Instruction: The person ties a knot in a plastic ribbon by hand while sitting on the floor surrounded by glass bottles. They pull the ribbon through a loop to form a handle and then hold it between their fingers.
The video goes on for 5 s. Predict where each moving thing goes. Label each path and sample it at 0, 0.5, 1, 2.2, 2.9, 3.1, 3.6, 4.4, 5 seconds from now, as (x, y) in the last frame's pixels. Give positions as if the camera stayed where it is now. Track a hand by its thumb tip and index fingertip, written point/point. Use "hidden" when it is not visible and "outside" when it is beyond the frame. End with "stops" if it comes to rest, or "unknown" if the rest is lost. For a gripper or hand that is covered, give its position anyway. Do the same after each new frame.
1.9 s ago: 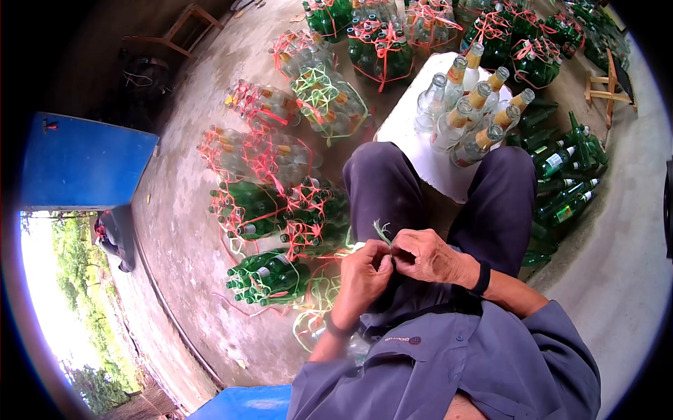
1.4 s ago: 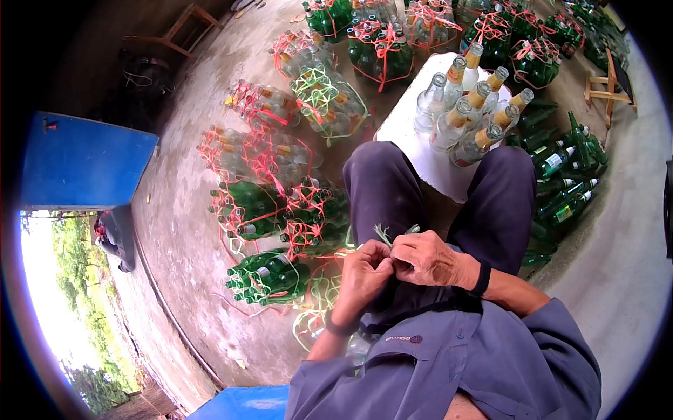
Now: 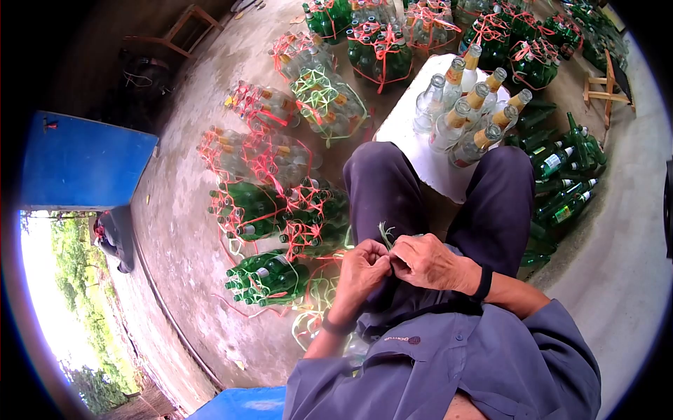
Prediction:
right hand: (394, 260)/(401, 256) (395, 260)/(401, 257) (397, 259)/(402, 254) (398, 263)/(401, 259) (396, 260)/(403, 255) (397, 259)/(402, 255) (399, 260)/(406, 255) (403, 256)/(408, 248) (405, 247)/(411, 243)

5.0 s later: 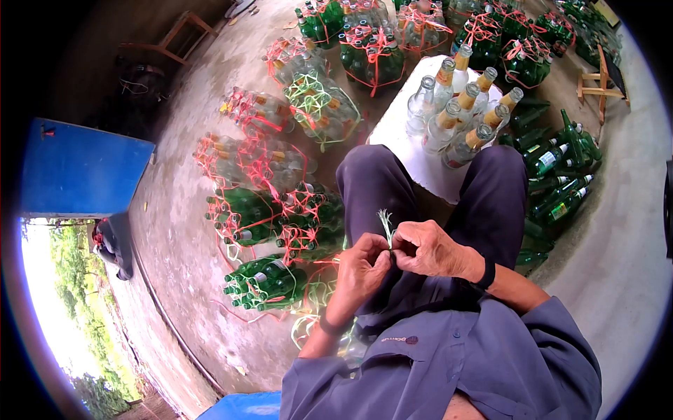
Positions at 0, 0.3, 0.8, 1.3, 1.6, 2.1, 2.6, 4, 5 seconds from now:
light green plastic ribbon: (390, 246) (391, 244) (381, 241) (404, 223) (406, 226) (416, 225) (411, 225) (407, 226) (404, 237)
left hand: (387, 250)/(385, 245) (382, 252)/(379, 245) (357, 252)/(355, 249) (387, 243)/(386, 238) (385, 228)/(384, 228) (411, 232)/(410, 225) (409, 236)/(410, 232) (407, 245)/(405, 242) (403, 243)/(399, 241)
right hand: (399, 248)/(404, 244) (401, 246)/(406, 242) (407, 240)/(412, 238) (428, 219)/(432, 216) (426, 225)/(430, 221) (423, 230)/(429, 225) (420, 233)/(422, 229) (411, 247)/(421, 237) (409, 246)/(413, 240)

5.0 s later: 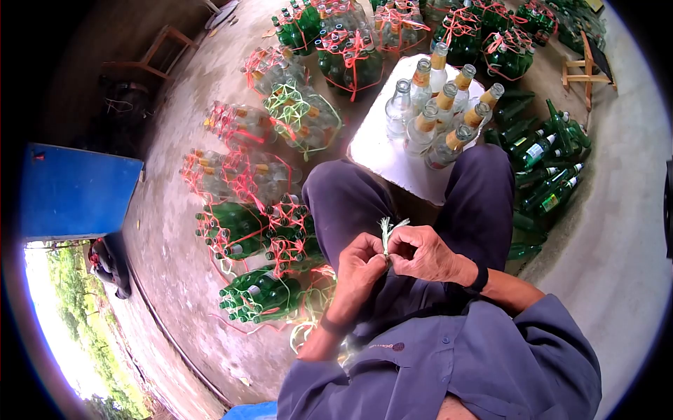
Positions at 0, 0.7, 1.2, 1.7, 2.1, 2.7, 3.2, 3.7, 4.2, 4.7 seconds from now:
light green plastic ribbon: (386, 247) (390, 235) (392, 237) (395, 232) (392, 234) (391, 235) (389, 238) stops
left hand: (385, 254)/(381, 251) (382, 256)/(385, 253) (384, 257)/(382, 256) (390, 262)/(392, 256) (386, 261)/(394, 255) (386, 264)/(395, 259) (385, 269)/(395, 261) (382, 265)/(384, 265) (389, 261)/(390, 257) (384, 264)/(382, 262)
right hand: (392, 255)/(396, 250) (390, 256)/(399, 250) (392, 262)/(400, 255) (393, 263)/(400, 255) (392, 263)/(400, 254) (389, 268)/(402, 256) (388, 272)/(397, 261) (390, 271)/(393, 261) (392, 266)/(398, 257) (393, 273)/(398, 262)

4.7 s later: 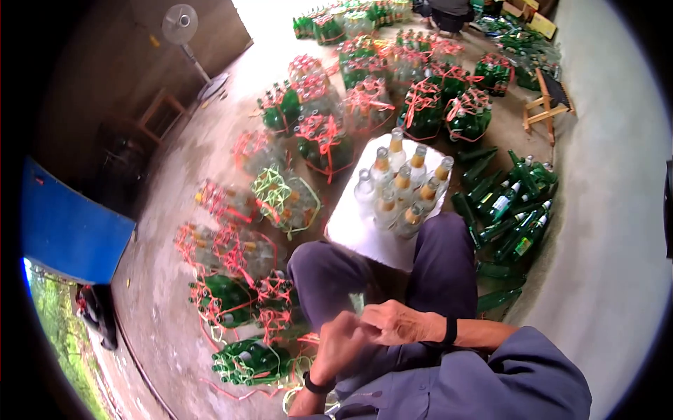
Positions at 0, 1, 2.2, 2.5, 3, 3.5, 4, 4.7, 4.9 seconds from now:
light green plastic ribbon: (359, 306) (357, 307) (348, 324) (349, 322) (348, 319) (349, 320) (350, 318) (349, 321) (345, 310)
left hand: (358, 325)/(356, 323) (359, 328)/(357, 324) (343, 322)/(344, 314) (347, 320)/(345, 313) (346, 319)/(343, 313) (345, 317)/(345, 313) (346, 317)/(345, 313) (345, 321)/(345, 319) (344, 322)/(344, 320)
right hand: (365, 331)/(369, 322) (364, 331)/(366, 323) (353, 316)/(353, 313) stops

